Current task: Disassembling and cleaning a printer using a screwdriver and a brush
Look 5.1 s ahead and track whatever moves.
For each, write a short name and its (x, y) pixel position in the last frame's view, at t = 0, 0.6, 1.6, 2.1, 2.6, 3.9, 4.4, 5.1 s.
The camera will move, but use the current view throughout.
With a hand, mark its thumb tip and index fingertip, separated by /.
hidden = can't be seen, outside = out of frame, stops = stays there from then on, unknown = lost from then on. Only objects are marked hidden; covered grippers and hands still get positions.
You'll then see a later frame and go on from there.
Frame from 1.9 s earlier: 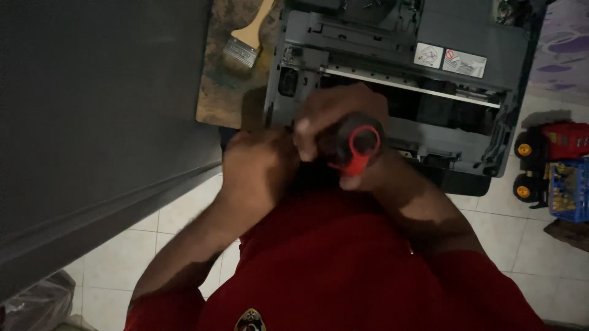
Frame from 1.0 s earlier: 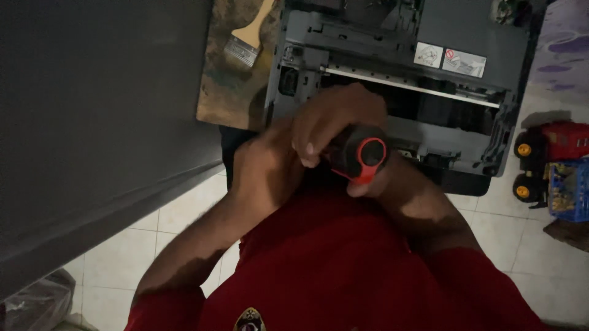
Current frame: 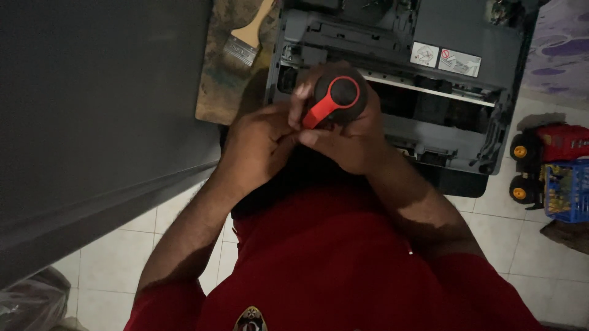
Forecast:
black and red multi-bit screwdriver: (335, 99) (328, 110) (354, 175) (335, 131) (323, 113) (344, 121) (338, 102) (315, 98)
left hand: (301, 133)/(301, 133) (300, 138)/(301, 138) (312, 159)/(293, 160) (291, 148)/(285, 143) (289, 139)/(288, 141) (296, 133)/(290, 140) (301, 127)/(295, 132) (299, 129)/(295, 132)
right hand: (297, 133)/(305, 97) (293, 144)/(305, 75) (347, 177)/(274, 158) (325, 178)/(296, 116) (314, 162)/(285, 94) (321, 160)/(285, 100) (313, 137)/(282, 93) (296, 127)/(305, 64)

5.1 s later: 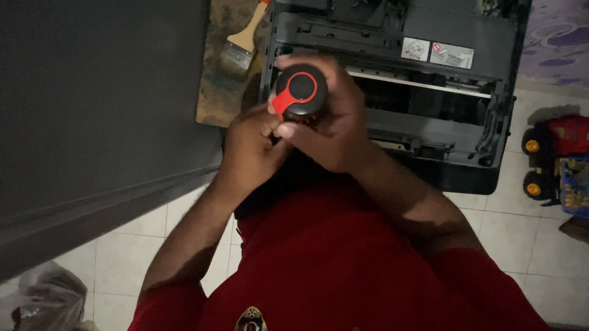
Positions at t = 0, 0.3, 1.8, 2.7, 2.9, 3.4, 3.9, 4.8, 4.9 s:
black and red multi-bit screwdriver: (300, 95) (317, 98) (345, 146) (327, 114) (309, 100) (316, 84) (320, 89) (354, 62) (376, 66)
left hand: (292, 127)/(288, 131) (295, 124)/(268, 139) (303, 147)/(296, 156) (290, 130)/(289, 145) (286, 133)/(283, 140) (291, 132)/(293, 135) (293, 130)/(294, 131) (299, 126)/(302, 125) (295, 123)/(296, 124)
right hand: (284, 123)/(289, 63) (286, 132)/(279, 74) (320, 168)/(287, 140) (299, 160)/(288, 118) (284, 132)/(299, 82) (291, 108)/(299, 70) (295, 115)/(300, 74) (358, 78)/(353, 15) (389, 68)/(374, 12)

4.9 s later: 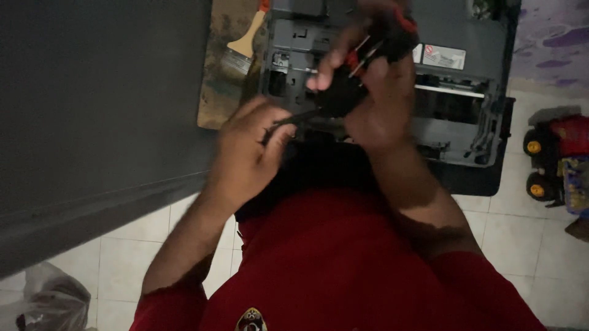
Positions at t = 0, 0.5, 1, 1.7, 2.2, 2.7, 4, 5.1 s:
black and red multi-bit screwdriver: (363, 66) (411, 97) (420, 78) (408, 85) (383, 77) (323, 83) (318, 82) (346, 105)
left hand: (288, 124)/(290, 124) (398, 125)/(387, 75) (404, 105)/(394, 94) (388, 102)/(377, 97) (315, 137)/(305, 135) (300, 128)/(292, 138) (295, 124)/(294, 134) (302, 132)/(300, 132)
right hand: (374, 67)/(359, 15) (432, 102)/(388, 32) (422, 92)/(414, 51) (393, 119)/(396, 54) (359, 112)/(387, 42) (308, 109)/(319, 52) (304, 111)/(312, 50) (312, 126)/(307, 81)

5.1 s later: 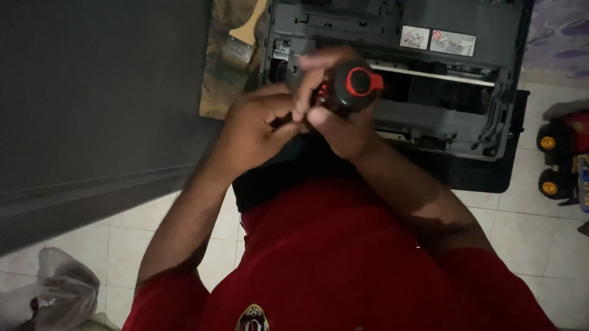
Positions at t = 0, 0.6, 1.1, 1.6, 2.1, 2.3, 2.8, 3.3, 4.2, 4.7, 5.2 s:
black and red multi-bit screwdriver: (346, 89) (359, 85) (577, 129) outside (561, 200) (523, 208) (539, 216) (548, 217) outside (511, 33) (547, 102)
dark gray printer: (393, 43) (393, 43) (393, 43) (393, 43) (410, 29) (420, 48) (465, 77) (461, 87) (397, 76) (384, 75) (400, 69)
left hand: (302, 120)/(301, 120) (289, 137)/(289, 107) (324, 70)/(318, 79) outside (269, 47)/(257, 12) (299, 96)/(275, 57) (333, 153)/(339, 139) (316, 134)/(319, 100) (465, 243)/(474, 222) (246, 153)/(240, 136) (256, 127)/(250, 98)
right hand: (310, 111)/(306, 64) (333, 109)/(314, 70) (457, 167)/(562, 122) outside (562, 189)/(556, 165) (503, 202)/(516, 188) (514, 214)/(529, 200) (521, 226)/(549, 189) outside unknown

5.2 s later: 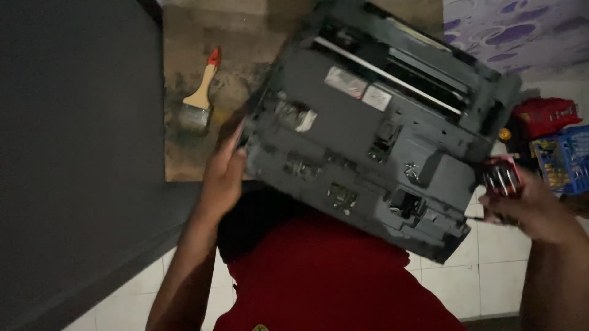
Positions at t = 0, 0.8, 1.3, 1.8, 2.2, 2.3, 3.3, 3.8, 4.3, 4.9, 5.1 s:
black and red multi-bit screwdriver: (501, 182) (500, 176) (579, 266) outside (584, 289) (585, 288) (587, 293) (571, 289) outside (582, 282) (587, 267)
left hand: (241, 148)/(242, 120) (237, 159)/(233, 129) (423, 245)/(440, 234) (481, 264)/(461, 239) (484, 264)/(469, 248) (484, 262)/(471, 249) (482, 262)/(472, 244) (481, 258)/(465, 243) (484, 266)/(473, 245) (479, 263)/(475, 245) (480, 255)/(466, 240)
right hand: (480, 201)/(482, 171) (474, 186)/(488, 168) (520, 245)/(553, 238) (550, 243)/outside (561, 265)/outside (561, 264)/outside (575, 278)/outside (553, 303)/outside (528, 294)/outside (512, 279)/outside (507, 266)/outside

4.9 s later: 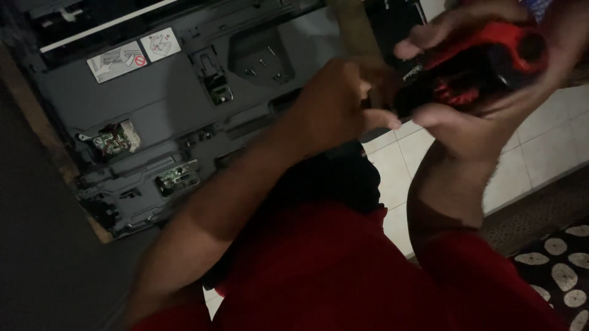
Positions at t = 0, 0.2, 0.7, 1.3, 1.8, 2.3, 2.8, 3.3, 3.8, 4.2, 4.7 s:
black and red multi-bit screwdriver: (474, 74) (465, 53) (477, 57) (463, 65) (455, 60) (476, 53) (542, 56) (497, 87) (466, 118) (488, 115) (445, 115)
left hand: (398, 125)/(380, 111) (395, 115)/(370, 113) (390, 115)/(390, 103) (397, 118)/(378, 110) (387, 113)/(355, 109) (401, 120)/(376, 100) (361, 117)/(369, 97) (343, 97)/(354, 88) (336, 74)/(344, 66) (332, 78)/(330, 77) (328, 83)/(329, 80)
right hand: (420, 124)/outside (403, 115)/outside (392, 99)/outside (421, 83)/(466, 2) (430, 95)/(445, 29) (428, 74)/(446, 24) (505, 65)/(559, 13) (452, 121)/(510, 38) (412, 150)/(472, 83) (442, 149)/(496, 78) (403, 152)/(441, 76)

